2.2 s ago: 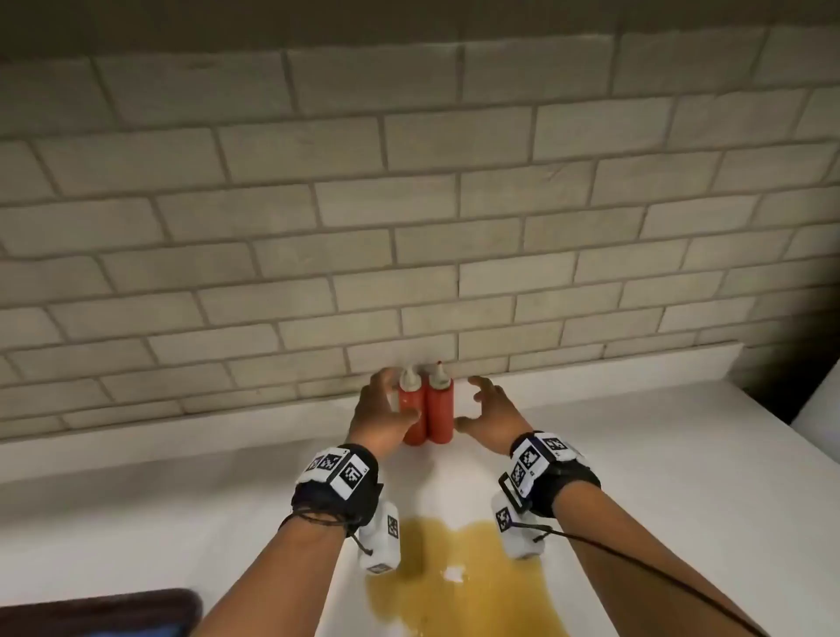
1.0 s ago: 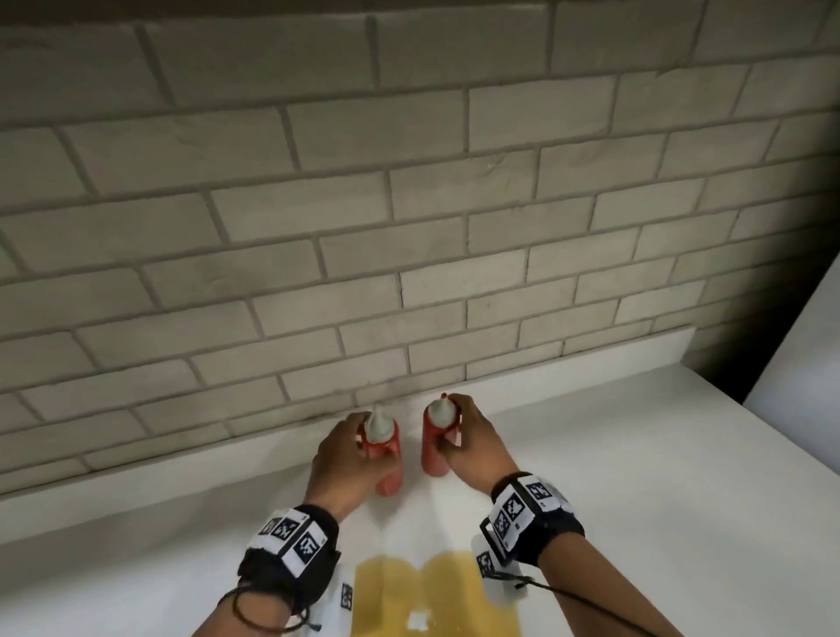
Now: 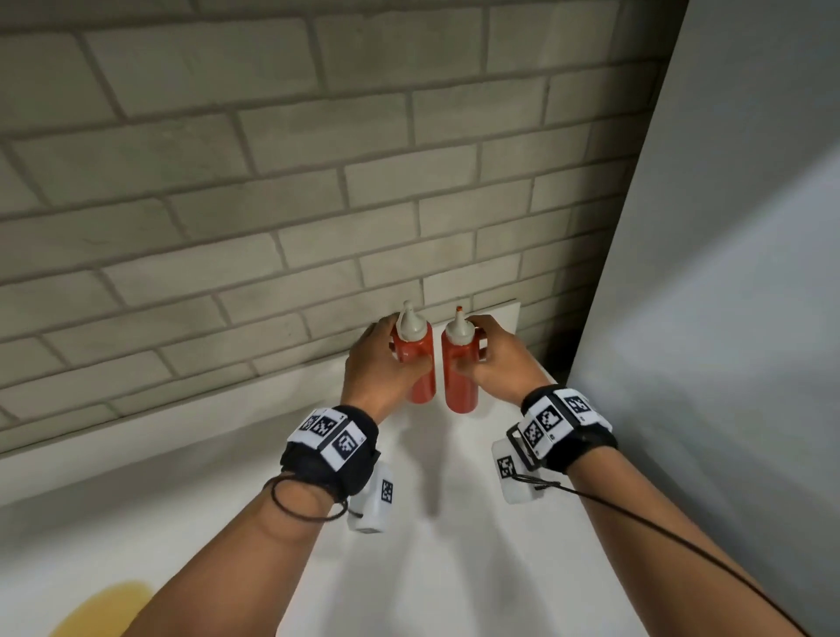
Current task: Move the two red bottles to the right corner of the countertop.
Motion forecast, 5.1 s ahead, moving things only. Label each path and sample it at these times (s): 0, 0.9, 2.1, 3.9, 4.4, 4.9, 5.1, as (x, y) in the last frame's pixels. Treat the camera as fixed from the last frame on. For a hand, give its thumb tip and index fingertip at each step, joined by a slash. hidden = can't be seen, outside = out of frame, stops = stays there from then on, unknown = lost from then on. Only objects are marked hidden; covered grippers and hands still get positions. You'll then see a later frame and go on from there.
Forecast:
red squeeze bottle: (415, 357) (429, 345) stops
red squeeze bottle: (461, 366) (454, 339) stops
left hand: (430, 358)/(415, 324) (444, 333)/(429, 316) unknown
right hand: (450, 359)/(464, 323) (450, 330)/(456, 309) unknown

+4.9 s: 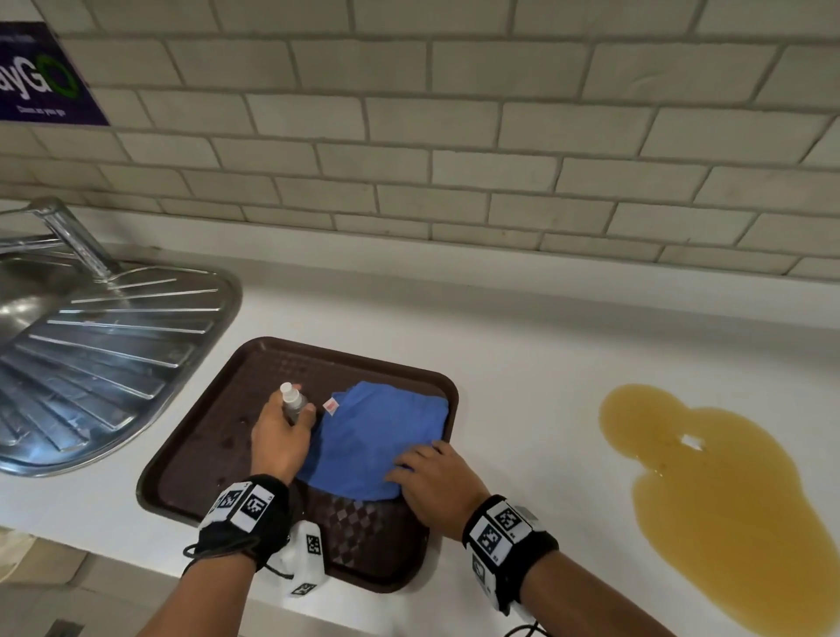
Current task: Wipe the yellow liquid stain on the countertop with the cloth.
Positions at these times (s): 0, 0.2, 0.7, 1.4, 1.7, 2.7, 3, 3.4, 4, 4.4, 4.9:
blue cloth: (375, 437) (376, 425) (462, 500) (702, 632) (734, 614) (748, 612) (751, 615) (807, 585) (793, 492) (740, 442) (768, 473)
small clear spray bottle: (293, 403) (292, 409) (406, 495) (652, 595) outside (729, 577) (701, 548) (676, 508) (699, 498) (710, 509) (706, 516)
left hand: (309, 409)/(298, 390) (311, 414)/(300, 393) (429, 494)/(432, 459) (661, 592)/(678, 539) outside/(731, 575) (711, 565)/(763, 551) (708, 542)/(725, 529) (688, 508)/(705, 493) (704, 499)/(725, 490) (712, 505)/(726, 488) (708, 516)/(728, 502)
right hand: (406, 495)/(392, 489) (403, 458)/(389, 452) (503, 444)/(479, 439) (768, 548)/(736, 543) (839, 565)/(808, 555) outside/(742, 615) (737, 622)/(732, 591) (779, 576)/(785, 563) (774, 493)/(773, 454) (719, 447)/(731, 411) (764, 480)/(743, 449)

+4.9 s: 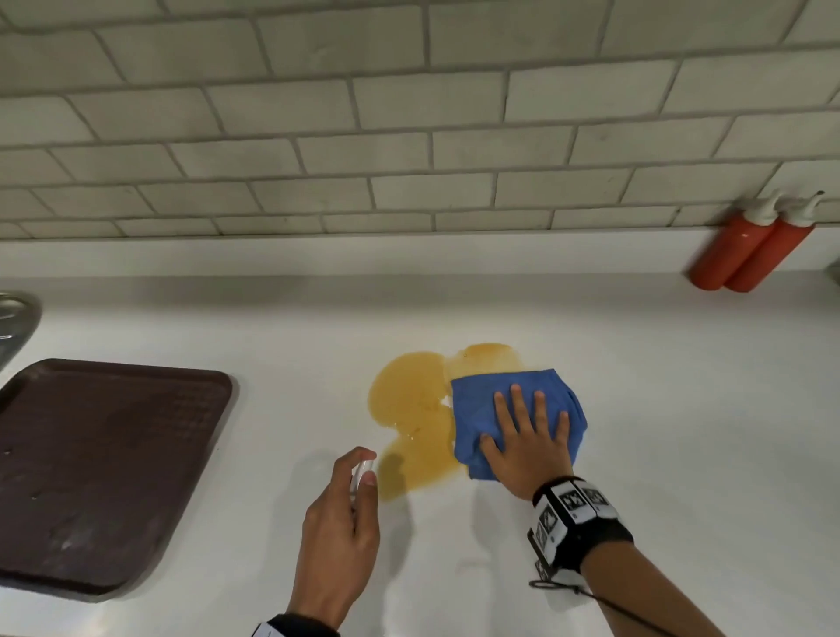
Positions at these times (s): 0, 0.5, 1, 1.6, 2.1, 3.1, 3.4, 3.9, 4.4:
blue cloth: (516, 420) (548, 431) (528, 350) (469, 388) (511, 397) (438, 387) (388, 436) (488, 446) (402, 491)
small clear spray bottle: (358, 479) (369, 443) (357, 423) (348, 436) (331, 453) (296, 473) (274, 477) (269, 481) (251, 494)
left hand: (370, 478)/(384, 463) (377, 435)/(390, 419) (367, 419)/(378, 398) (358, 433)/(367, 412) (344, 444)/(351, 421) (308, 461)/(322, 432) (283, 469)/(297, 445) (284, 469)/(297, 459) (265, 486)/(278, 469)
right hand: (485, 429)/(499, 401) (516, 435)/(537, 399) (497, 356)/(514, 328) (438, 391)/(455, 371) (477, 399)/(499, 368) (404, 394)/(421, 363) (358, 462)/(376, 428) (454, 445)/(477, 410) (372, 513)/(390, 478)

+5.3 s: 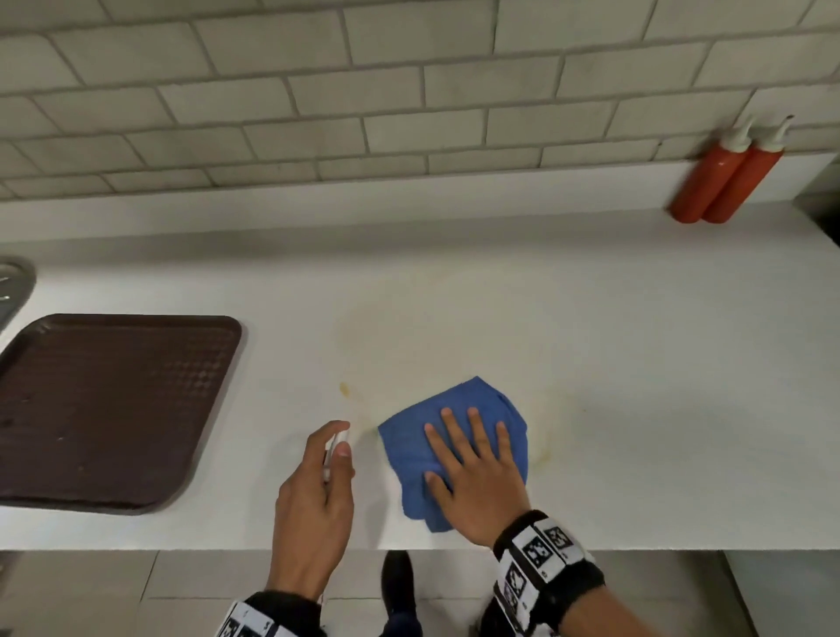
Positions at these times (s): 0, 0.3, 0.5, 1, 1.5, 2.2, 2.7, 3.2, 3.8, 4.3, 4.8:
blue cloth: (454, 449) (554, 441) (541, 401) (395, 406) (382, 308) (529, 328) (415, 307) (461, 310) (398, 383) (404, 367) (573, 427)
small clear spray bottle: (332, 457) (343, 469) (333, 466) (277, 414) (275, 357) (325, 332) (332, 371) (322, 384) (251, 399) (266, 397) (318, 439)
left hand: (344, 449)/(353, 429) (356, 459)/(367, 443) (345, 455)/(355, 437) (288, 407)/(297, 392) (286, 349)/(297, 335) (343, 329)/(344, 308) (346, 371)/(344, 339) (337, 381)/(333, 352) (272, 391)/(268, 360) (285, 392)/(286, 370) (338, 431)/(344, 418)
right hand: (431, 473)/(439, 444) (528, 454)/(537, 437) (501, 402)/(520, 367) (362, 433)/(378, 398) (353, 316)/(370, 288) (497, 327)/(523, 304) (386, 323)/(395, 294) (431, 318)/(442, 290) (376, 405)/(388, 385) (369, 383)/(390, 358) (539, 433)/(558, 422)

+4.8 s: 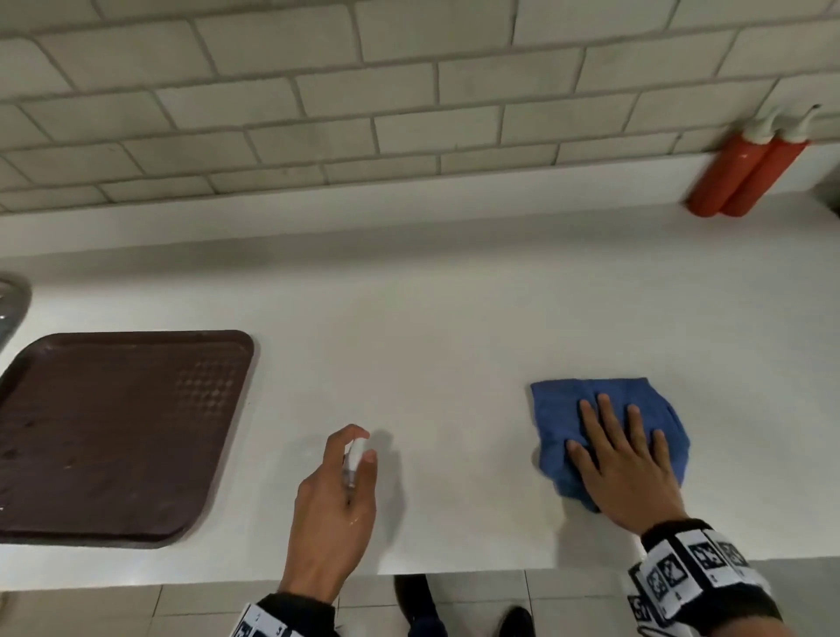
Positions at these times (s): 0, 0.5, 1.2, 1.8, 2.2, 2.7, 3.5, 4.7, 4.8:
blue cloth: (608, 436) (586, 486) (558, 442) (457, 396) (420, 430) (425, 370) (450, 315) (452, 401) (474, 415)
small clear spray bottle: (352, 465) (409, 518) (380, 502) (278, 465) (278, 416) (262, 412) (286, 422) (346, 405) (335, 404)
left hand: (372, 454)/(378, 441) (430, 506)/(434, 484) (402, 494)/(407, 472) (300, 455)/(302, 438) (298, 409)/(297, 390) (279, 402)/(283, 387) (307, 411)/(307, 392) (361, 395)/(362, 378) (352, 397)/(352, 378)
right hand: (575, 443)/(589, 429) (553, 507)/(557, 473) (518, 449)/(531, 410) (414, 397)/(445, 367) (388, 442)/(408, 421) (389, 375)/(415, 357) (416, 324)/(427, 297) (433, 424)/(435, 401) (457, 438)/(456, 413)

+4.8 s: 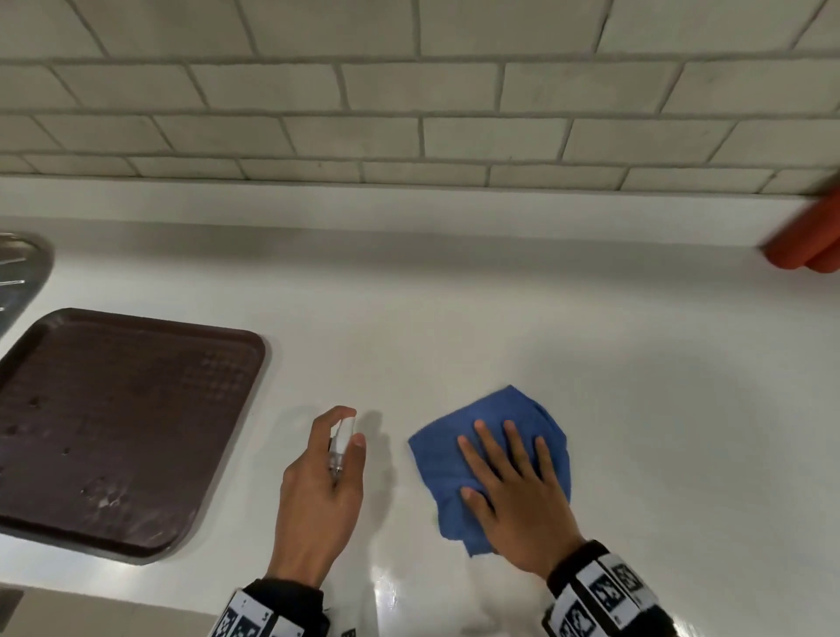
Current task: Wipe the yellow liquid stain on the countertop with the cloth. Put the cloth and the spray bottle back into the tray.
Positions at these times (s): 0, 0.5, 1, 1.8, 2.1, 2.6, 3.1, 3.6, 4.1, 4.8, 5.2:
blue cloth: (490, 466) (405, 408) (549, 517) (595, 525) (504, 567) (544, 523) (524, 578) (527, 586) (426, 620) (246, 511) (76, 488)
small clear spray bottle: (339, 448) (275, 463) (321, 484) (392, 583) (394, 597) (386, 603) (364, 573) (340, 516) (295, 483) (121, 515) outside
left hand: (359, 440)/(361, 421) (298, 456)/(300, 434) (347, 478)/(353, 459) (419, 575)/(426, 556) (418, 584)/(426, 565) (412, 593)/(418, 569) (388, 561)/(391, 538) (365, 510)/(370, 484) (319, 483)/(324, 453) (151, 502)/(144, 471) (3, 461)/outside
right hand: (467, 491)/(469, 457) (366, 425)/(385, 386) (512, 520)/(533, 497) (553, 529)/(566, 470) (471, 602)/(481, 547) (500, 530)/(516, 493) (505, 569)/(505, 528) (491, 562)/(490, 549) (417, 552)/(404, 545) (215, 459)/(201, 448) (40, 433)/(36, 429)

